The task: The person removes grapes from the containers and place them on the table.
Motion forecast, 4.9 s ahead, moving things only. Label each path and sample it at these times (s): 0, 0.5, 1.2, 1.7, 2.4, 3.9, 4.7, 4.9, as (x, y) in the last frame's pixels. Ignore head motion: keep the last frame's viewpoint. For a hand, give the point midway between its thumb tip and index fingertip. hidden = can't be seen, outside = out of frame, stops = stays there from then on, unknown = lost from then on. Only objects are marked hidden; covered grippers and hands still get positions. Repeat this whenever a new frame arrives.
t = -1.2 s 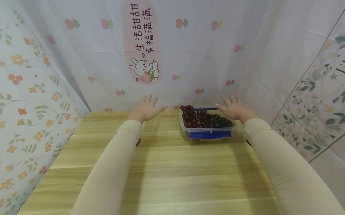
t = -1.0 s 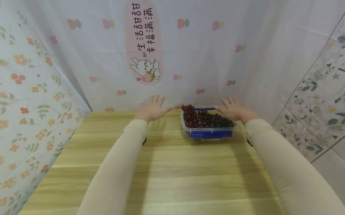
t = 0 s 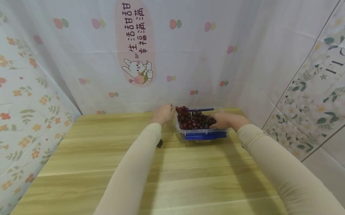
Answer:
left hand: (176, 108) (176, 110) (177, 115) (179, 113) (180, 111) (188, 114) stops
right hand: (211, 122) (218, 124) (219, 124) (217, 122) (220, 118) stops

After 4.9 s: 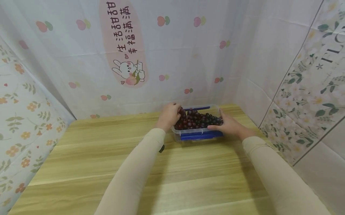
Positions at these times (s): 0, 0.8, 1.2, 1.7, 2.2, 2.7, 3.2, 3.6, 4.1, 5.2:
large bunch of red grapes: (183, 116) (180, 109) (177, 105) (174, 101) (169, 98) (162, 97) (150, 99) (135, 104) (118, 108) (96, 124)
left hand: (181, 113) (182, 98) (178, 91) (174, 85) (168, 78) (160, 78) (146, 80) (131, 82) (111, 88) (88, 109)

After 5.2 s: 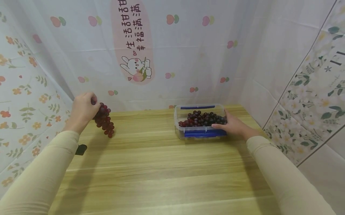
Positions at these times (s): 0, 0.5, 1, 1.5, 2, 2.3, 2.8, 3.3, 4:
large bunch of red grapes: (103, 119) (105, 123) (108, 125) (101, 127) (98, 129) stops
left hand: (96, 103) (101, 110) (116, 113) (117, 130) (114, 136) (114, 137) (120, 132) (136, 122) (170, 116)

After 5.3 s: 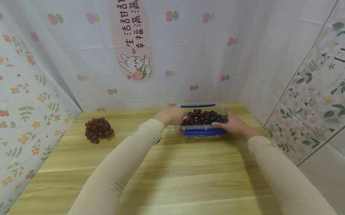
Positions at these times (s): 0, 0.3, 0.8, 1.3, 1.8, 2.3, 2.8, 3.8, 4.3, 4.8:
small bunch of red grapes: (189, 121) (188, 121) (187, 120) (185, 118) (184, 116) (187, 120) (188, 120) (187, 114) (181, 105) (168, 102)
left hand: (182, 121) (183, 119) (182, 116) (183, 109) (181, 106) (179, 118) (193, 122) (188, 109) (182, 95) (169, 91)

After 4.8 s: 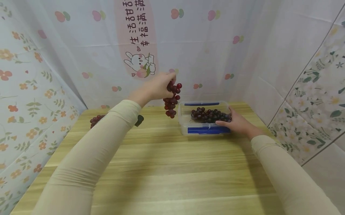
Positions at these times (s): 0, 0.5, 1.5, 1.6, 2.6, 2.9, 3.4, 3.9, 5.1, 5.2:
small bunch of red grapes: (172, 100) (162, 102) (149, 119) (150, 120) (153, 121) (153, 122) (154, 122) (151, 120) (148, 122) (148, 122)
left hand: (173, 89) (163, 93) (151, 112) (152, 114) (159, 133) (162, 122) (162, 121) (156, 120) (162, 112) (166, 111)

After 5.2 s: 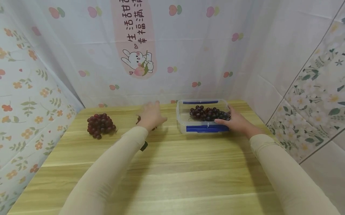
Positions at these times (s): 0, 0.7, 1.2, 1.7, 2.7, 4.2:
left hand: (164, 110) (197, 107) (226, 114) (234, 117) (224, 120) (223, 104)

